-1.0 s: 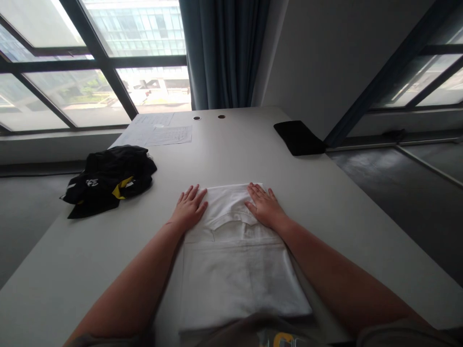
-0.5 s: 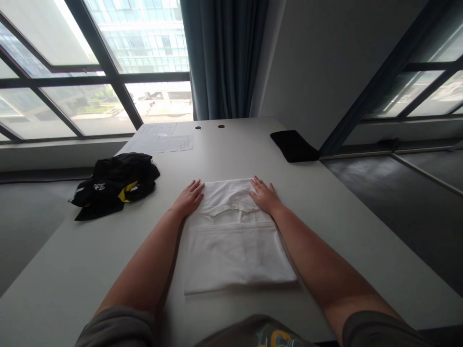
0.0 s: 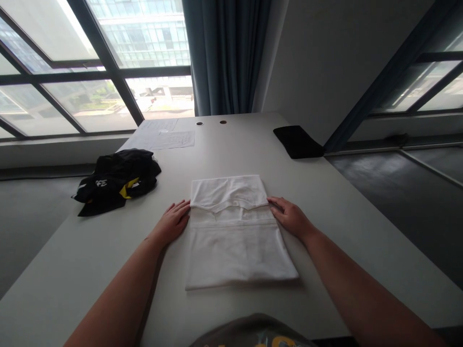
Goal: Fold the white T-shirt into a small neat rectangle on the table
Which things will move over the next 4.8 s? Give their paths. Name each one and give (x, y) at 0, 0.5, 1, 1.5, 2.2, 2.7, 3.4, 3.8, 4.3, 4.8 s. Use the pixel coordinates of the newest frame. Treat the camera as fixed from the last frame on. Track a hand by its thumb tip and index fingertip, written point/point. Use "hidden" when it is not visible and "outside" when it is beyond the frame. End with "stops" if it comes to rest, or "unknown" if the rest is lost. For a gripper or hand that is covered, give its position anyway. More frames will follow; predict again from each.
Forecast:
white T-shirt: (234, 227) (234, 227) (235, 238) (241, 273) (232, 216) (236, 212) (235, 215) (235, 217) (237, 220) (235, 221)
left hand: (187, 215)/(194, 205) (201, 284)/(211, 252) (189, 276)/(207, 260) (187, 278)/(203, 266) (196, 194)/(195, 198) (199, 196)/(204, 188) (224, 199)/(224, 193) (219, 197)/(220, 195) (210, 193)/(209, 196) (202, 192)/(200, 199)
right hand: (272, 208)/(265, 199) (277, 260)/(268, 237) (289, 259)/(274, 246) (291, 268)/(278, 259) (265, 192)/(266, 196) (269, 192)/(269, 195) (244, 196)/(240, 189) (245, 195)/(245, 188) (256, 190)/(255, 189) (261, 188)/(260, 190)

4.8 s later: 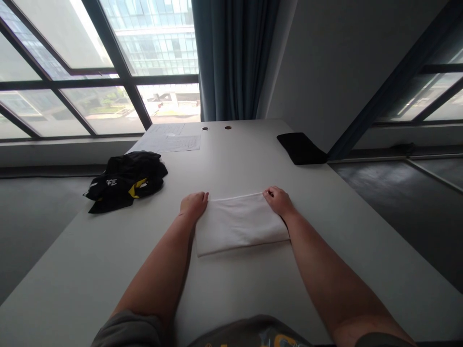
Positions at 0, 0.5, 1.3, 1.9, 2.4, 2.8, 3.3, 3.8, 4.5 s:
white T-shirt: (239, 223) (229, 223) (223, 222) (224, 222) (223, 221) stops
left hand: (207, 194)/(205, 201) (199, 193)/(196, 201) (183, 201)/(183, 203) (185, 208)/(186, 201) (186, 206)/(186, 202) (187, 205)/(188, 202) (187, 204)/(189, 202) (184, 199)/(185, 199) (208, 211)/(208, 199)
right hand: (265, 193)/(263, 194) (252, 198)/(249, 194) (258, 195)/(255, 195) (256, 198)/(253, 193) (256, 198)/(251, 195) (256, 198)/(252, 195) (256, 198)/(251, 195) (257, 195)/(252, 194) (232, 215)/(230, 201)

